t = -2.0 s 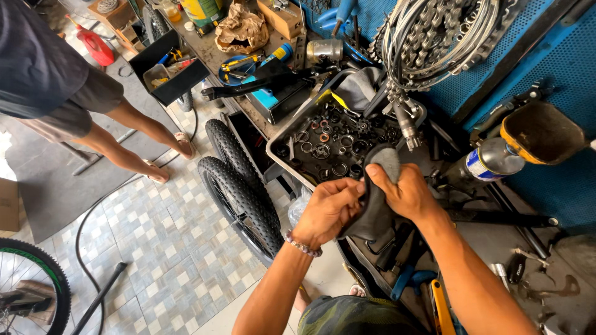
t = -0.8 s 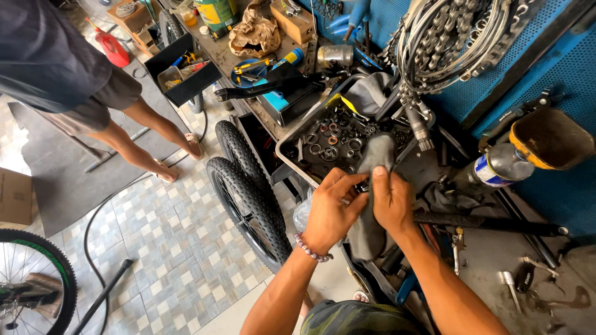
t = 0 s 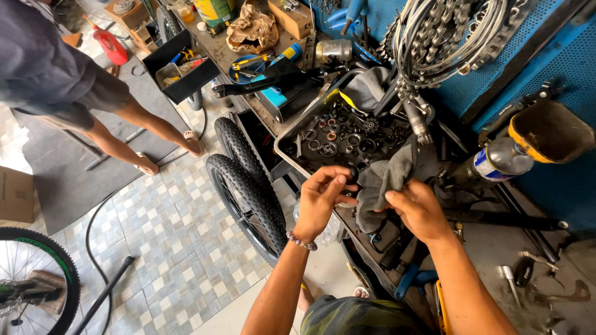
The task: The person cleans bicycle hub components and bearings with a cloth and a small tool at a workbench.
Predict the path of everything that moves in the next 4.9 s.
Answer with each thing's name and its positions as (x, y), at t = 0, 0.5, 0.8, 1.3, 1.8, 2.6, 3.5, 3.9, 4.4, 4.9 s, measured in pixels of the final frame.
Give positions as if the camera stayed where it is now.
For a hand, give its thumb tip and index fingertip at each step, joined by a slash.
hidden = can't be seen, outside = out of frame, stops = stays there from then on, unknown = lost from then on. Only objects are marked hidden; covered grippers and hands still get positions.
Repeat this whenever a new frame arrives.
gray and yellow cloth: (384, 186) (364, 184) (368, 195) (379, 200) (383, 173) (378, 208) (477, 216) (455, 202) (451, 217) (452, 217)
small black hub cap: (350, 174) (350, 180) (357, 190) hidden hidden (368, 185) (300, 150) stops
left hand: (344, 179)/(347, 169) (348, 181)/(348, 171) (353, 187)/(353, 180) (364, 194)/(366, 183) (358, 192)/(360, 175) (369, 194)/(369, 180) (303, 154)/(299, 140) (405, 196)/(406, 179) (386, 184)/(374, 158) (372, 173)/(362, 156)
right hand: (390, 192)/(381, 184) (355, 195)/(358, 175) (362, 205)/(363, 193) (373, 182)/(373, 186) (373, 195)/(376, 179) (380, 200)/(373, 184) (476, 213)/(478, 216) (438, 212)/(437, 204) (450, 206)/(472, 200) (454, 223)/(469, 212)

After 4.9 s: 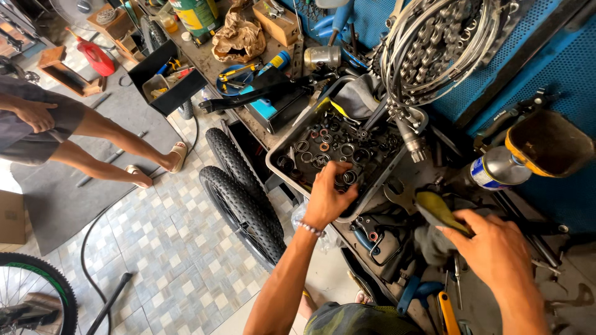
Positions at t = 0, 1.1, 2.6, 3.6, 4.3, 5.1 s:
gray and yellow cloth: (440, 226) (416, 227) (386, 238) (390, 234) (367, 201) (340, 206)
black cylindrical freehub body: (343, 183) (334, 196) (323, 165) (316, 157) (325, 179) (322, 193)
left hand: (356, 186)/(345, 169) (341, 210)/(338, 181) (331, 174)/(327, 151) (326, 166)/(320, 148) (315, 184)/(317, 164) (325, 184)/(337, 202)
right hand: (442, 234)/(456, 220) (417, 220)/(439, 214) (399, 189)/(378, 181) (401, 192)/(382, 177) (389, 201)/(380, 170) (344, 195)/(348, 193)

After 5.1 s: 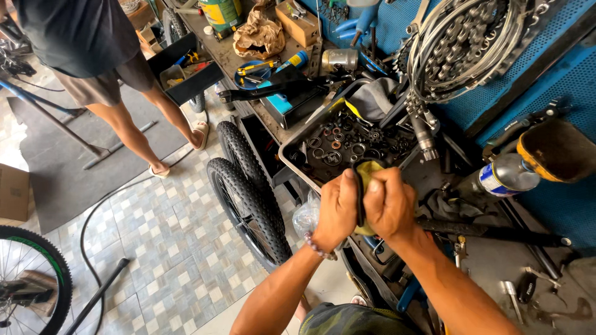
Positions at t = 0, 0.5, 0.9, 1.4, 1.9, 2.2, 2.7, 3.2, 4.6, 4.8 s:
gray and yellow cloth: (365, 191) (394, 198) (397, 205) (435, 177) (381, 255) (413, 217) (377, 233) (370, 215) (442, 225) (442, 225)
black cylindrical freehub body: (342, 183) (339, 192) (343, 182) (356, 187) (341, 173) (344, 174) (334, 162) hidden (386, 200) (406, 222)
left hand: (350, 172)/(357, 191) (333, 175)/(320, 203) (336, 164)/(328, 191) (346, 166)/(340, 195) (326, 157)/(343, 166) (324, 154)/(346, 172) (324, 150)/(333, 176) (345, 168)/(356, 194) (385, 210)/(390, 186) (403, 235)/(415, 208)
right hand: (370, 180)/(372, 180) (400, 185)/(406, 174) (401, 199)/(396, 187) (380, 200)/(364, 193) (417, 194)/(391, 191) (418, 198)/(406, 179) (396, 178)/(388, 163) (352, 193)/(357, 168) (394, 221)/(399, 194) (405, 240)/(412, 214)

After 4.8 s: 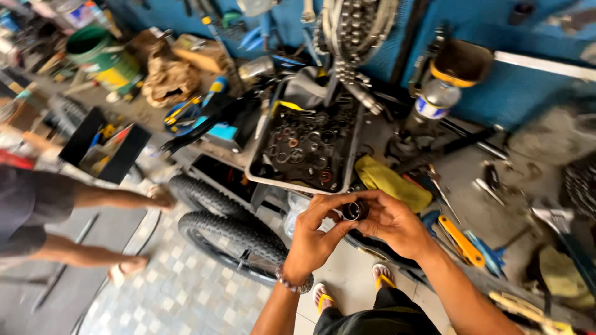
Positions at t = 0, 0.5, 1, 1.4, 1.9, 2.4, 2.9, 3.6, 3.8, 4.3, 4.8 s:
black cylindrical freehub body: (352, 210) (461, 234) (469, 201) (456, 189) (403, 195) (321, 207) (278, 221) (265, 225) (251, 219) (300, 205) (321, 201)
blue grease syringe: hidden (504, 241) (504, 241) (504, 241) (464, 221) (425, 192) (313, 212) (263, 213) (276, 203) (413, 191) (404, 203)
left hand: (355, 225)/(351, 197) (466, 257)/(476, 224) (479, 214)/(466, 194) (465, 199)/(457, 177) (395, 204)/(405, 182) (318, 217)/(314, 199) (278, 229)/(267, 213) (263, 233)/(256, 218) (266, 219)/(244, 211) (311, 210)/(295, 195) (317, 210)/(315, 192)
right hand: (361, 225)/(354, 198) (471, 254)/(444, 227) outside/(592, 238) (512, 223)/(509, 209) (457, 222)/(464, 216) (510, 168)/(433, 197) (341, 175)/(321, 205) (287, 171)/(281, 196) (293, 165)/(289, 187) (413, 197)/(410, 171) (395, 211)/(384, 190)

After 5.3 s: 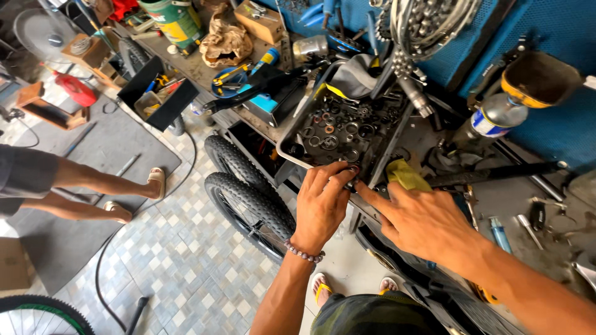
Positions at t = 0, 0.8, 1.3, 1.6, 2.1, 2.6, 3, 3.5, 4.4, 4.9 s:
black cylindrical freehub body: (353, 177) (318, 180) (311, 177) (316, 185) (309, 154) (316, 147) (308, 151) (311, 168) (313, 169) (315, 173)
left hand: (344, 189)/(351, 171) (321, 179)/(322, 171) (302, 193)/(321, 174) (314, 198)/(331, 178) (308, 161)/(315, 144) (312, 161)/(319, 145) (317, 161)/(307, 144) (302, 165)/(316, 152) (314, 179)/(311, 155) (320, 184)/(315, 165)
right hand: (384, 222)/(356, 182) (363, 205)/(325, 184) (367, 209)/(343, 179) (356, 193)/(327, 182) (364, 200)/(334, 171) (358, 193)/(331, 163) (364, 203)/(331, 175) (354, 200)/(329, 176) (385, 197)/(332, 178) (330, 228)/(335, 171)

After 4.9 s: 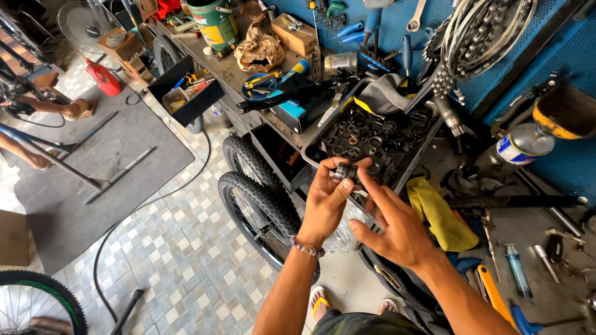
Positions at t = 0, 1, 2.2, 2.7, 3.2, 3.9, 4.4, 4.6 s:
black cylindrical freehub body: (346, 172) (445, 210) (421, 207) (422, 208) (426, 216) stops
blue grease syringe: (518, 271) (525, 255) (513, 207) (514, 215) (530, 220) (523, 217) (528, 225) (530, 225)
left hand: (350, 183)/(347, 165) (435, 208)/(442, 201) (406, 207)/(419, 198) (407, 209)/(416, 199) (411, 219)/(423, 200) (415, 224)/(426, 202) (401, 213)/(424, 200) (404, 215)/(426, 201)
right hand: (356, 226)/(366, 173) (514, 262)/(542, 249) outside/(556, 209) outside/(548, 226) outside/(595, 226) outside/(571, 227) outside/(580, 234) outside/(577, 236)

